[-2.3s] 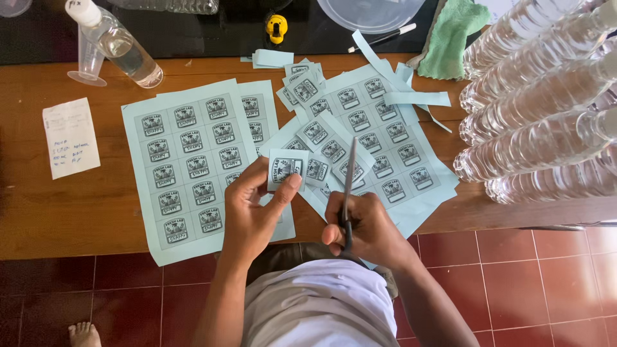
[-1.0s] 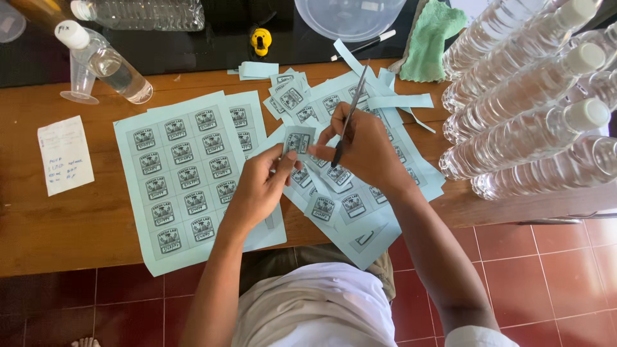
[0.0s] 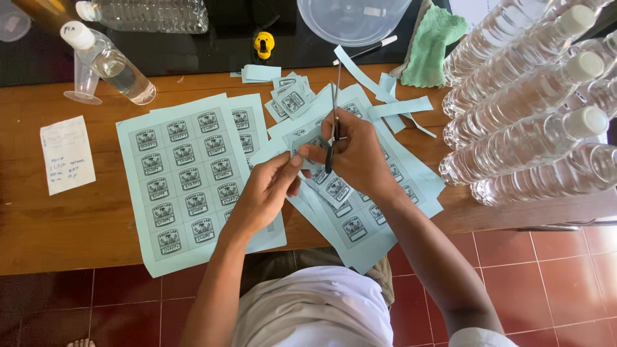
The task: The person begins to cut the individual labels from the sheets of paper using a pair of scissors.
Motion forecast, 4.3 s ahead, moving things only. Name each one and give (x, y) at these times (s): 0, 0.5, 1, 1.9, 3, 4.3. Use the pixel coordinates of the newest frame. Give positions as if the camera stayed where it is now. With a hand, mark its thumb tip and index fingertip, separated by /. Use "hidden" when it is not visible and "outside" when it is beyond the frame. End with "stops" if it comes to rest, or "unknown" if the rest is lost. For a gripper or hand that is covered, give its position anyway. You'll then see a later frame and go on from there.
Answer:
black-handled scissors: (334, 130) (352, 104) (356, 106) (351, 107) (356, 103) (384, 100)
single cut blue label: (301, 156) (302, 114) (291, 88) (293, 94) (295, 91) hidden
blue strip of printed labels: (320, 173) (320, 173) (320, 173) (320, 173) (327, 171) (309, 119)
left hand: (298, 158)/(305, 183) (296, 125)/(298, 139) (279, 87)/(273, 71) (299, 103)/(290, 90) (324, 174)/(333, 141) (303, 138)/(275, 93)
right hand: (304, 150)/(326, 139) (316, 110)/(332, 103) (327, 110)/(336, 106) (326, 117)/(339, 112) (331, 112)/(342, 105) (332, 119)/(350, 104)

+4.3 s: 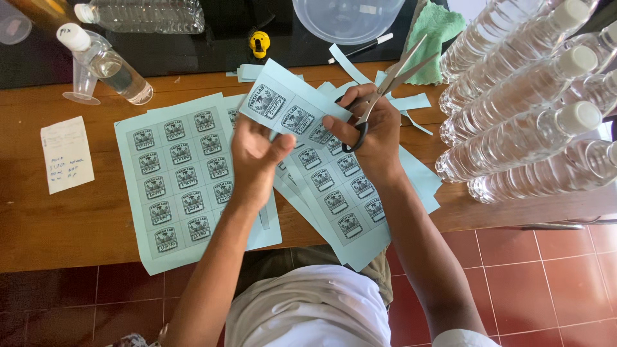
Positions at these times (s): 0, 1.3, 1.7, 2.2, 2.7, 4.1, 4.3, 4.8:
black-handled scissors: (376, 98) (315, 207) (311, 208) (308, 213) (308, 212) (316, 207) stops
blue strip of printed labels: (297, 118) (259, 135) (262, 136) (266, 139) (263, 139) (261, 142) (265, 141) (271, 141)
left hand: (295, 137)/(267, 93) (266, 134)/(265, 146) (261, 142)/(256, 157) (262, 145)/(258, 160) (261, 147)/(257, 160) (270, 144)/(264, 170) (273, 145)/(269, 170) (278, 144)/(275, 165)
right hand: (324, 118)/(343, 103) (288, 244)/(292, 215) (285, 246)/(293, 219) (286, 252)/(292, 225) (287, 251)/(291, 223) (289, 240)/(302, 225) (291, 239)/(303, 226) (289, 233)/(302, 229)

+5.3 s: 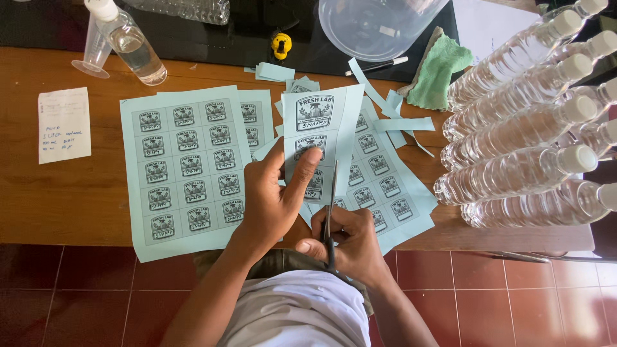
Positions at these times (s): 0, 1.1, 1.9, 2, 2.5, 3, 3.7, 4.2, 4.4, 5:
black-handled scissors: (330, 217) (336, 219) (334, 229) (333, 233) (343, 219) (342, 218) (338, 216) (344, 211) (344, 211) (341, 216)
blue strip of printed labels: (312, 147) (324, 164) (323, 162) (323, 163) (328, 175) (326, 175) (325, 173) (328, 177) (326, 178) (323, 178)
left hand: (317, 152)/(307, 170) (328, 169)/(316, 183) (329, 169)/(316, 191) (328, 170)/(315, 192) (333, 181)/(322, 203) (332, 180)/(318, 201) (328, 180)/(314, 202) (333, 182)/(317, 207) (334, 182)/(316, 208) (324, 169)/(310, 176)
right hand: (297, 248)/(315, 239) (306, 244)/(314, 232) (304, 236)/(319, 237) (302, 246)/(319, 237) (313, 255)/(338, 242) (311, 248)/(329, 242) (309, 247)/(334, 244) (314, 242)/(333, 237) (315, 242)/(333, 237) (310, 239)/(334, 238)

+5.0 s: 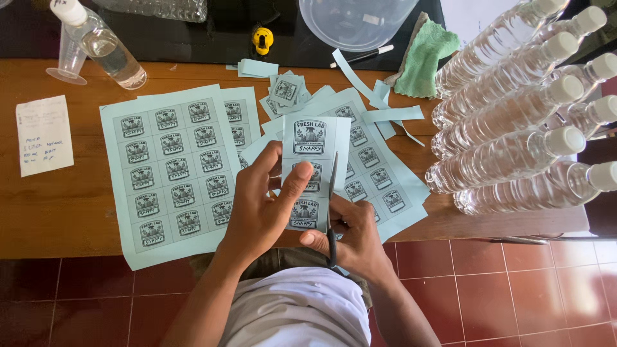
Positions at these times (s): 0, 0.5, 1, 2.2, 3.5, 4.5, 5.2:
black-handled scissors: (330, 212) (328, 214) (327, 212) (339, 203) (346, 200) (329, 161) (389, 81)
blue strip of printed labels: (308, 175) (307, 179) (306, 179) (315, 193) (305, 191) (247, 186) (259, 186)
thin blank blue paper offcut: hidden hidden hidden (353, 166) (368, 152) hidden (367, 114)
left hand: (307, 166)/(295, 174) (310, 166)/(297, 181) (306, 167)/(296, 182) (317, 183)/(309, 192) (306, 179)/(299, 194) (246, 168)/(249, 181) (255, 172)/(256, 186)
right hand: (299, 237)/(325, 235) (297, 244)/(325, 238) (300, 239)/(318, 234) (312, 238)/(323, 232) (323, 239)/(321, 223) (322, 180)/(326, 153) (380, 104)/(393, 85)

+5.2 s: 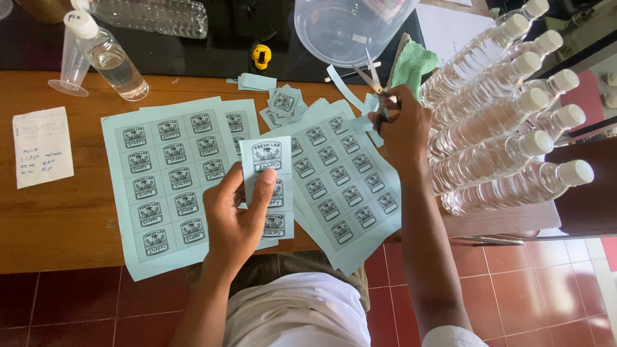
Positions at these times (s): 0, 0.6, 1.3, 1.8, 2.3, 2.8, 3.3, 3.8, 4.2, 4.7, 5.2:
black-handled scissors: (380, 94) (366, 151) (368, 172) (329, 214) (326, 213) (320, 214) (317, 217) (324, 210) (322, 210) (319, 211) (314, 214)
blue strip of printed labels: (269, 189) (298, 195) (284, 161) (308, 168) (310, 174) (304, 176) (299, 181) (308, 176) (303, 175) (301, 174) (298, 177)
thin blank blue paper offcut: (361, 124) (348, 128) stops
left hand: (266, 176)/(265, 190) (303, 189)/(294, 203) (297, 167)/(287, 151) (322, 188)/(319, 181) (323, 193)/(306, 159) (318, 195)/(304, 164) (316, 196)/(307, 169) (326, 186)/(307, 160) (321, 183)/(306, 164) (318, 183)/(302, 156) (319, 179)/(313, 152)
right hand: (372, 115)/(384, 98) (322, 173)/(345, 160) (322, 192)/(332, 182) (311, 251)/(317, 227) (310, 244)/(319, 224) (302, 249)/(314, 227) (293, 255)/(302, 236) (304, 240)/(311, 233) (297, 240)/(307, 236) (293, 239)/(303, 238) (288, 249)/(300, 243)

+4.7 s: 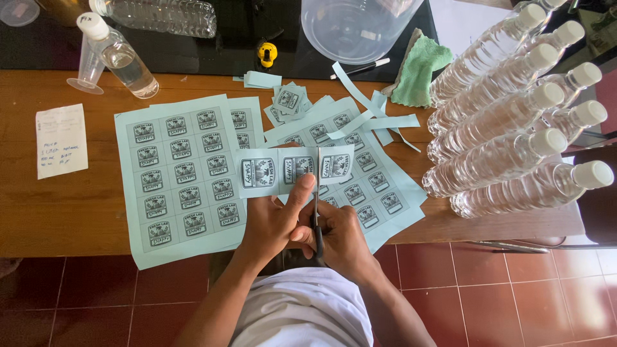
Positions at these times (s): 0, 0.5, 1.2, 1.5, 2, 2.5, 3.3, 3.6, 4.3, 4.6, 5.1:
black-handled scissors: (316, 207) (311, 211) (315, 209) (313, 209) (311, 206) (311, 204) (323, 218) (340, 208) (382, 191) (361, 195) (325, 214)
blue strip of printed labels: (297, 170) (293, 172) (288, 192) (286, 193) (280, 183) (277, 173) (275, 91) (268, 90) (313, 170) (305, 165) (299, 160)
single cut blue label: hidden hidden (332, 189) (331, 189) (330, 187) (323, 187) (295, 112) (287, 107) stops
left hand: (313, 179)/(298, 151) (313, 174)/(309, 148) (306, 197)/(311, 165) (303, 195)/(307, 163) (311, 186)/(314, 173) (316, 162)/(319, 181) (291, 90)/(288, 100) (281, 82)/(274, 68) (304, 171)/(313, 176) (294, 171)/(301, 184) (294, 166)/(301, 184)
right hand: (288, 235)/(300, 235) (283, 244)/(297, 240) (296, 233)/(303, 224) (289, 237)/(299, 233) (277, 234)/(293, 234) (279, 228)/(295, 227) (297, 259)/(310, 243) (307, 245)/(321, 228) (340, 183)/(359, 184) (334, 217)/(331, 203) (297, 249)/(309, 223)

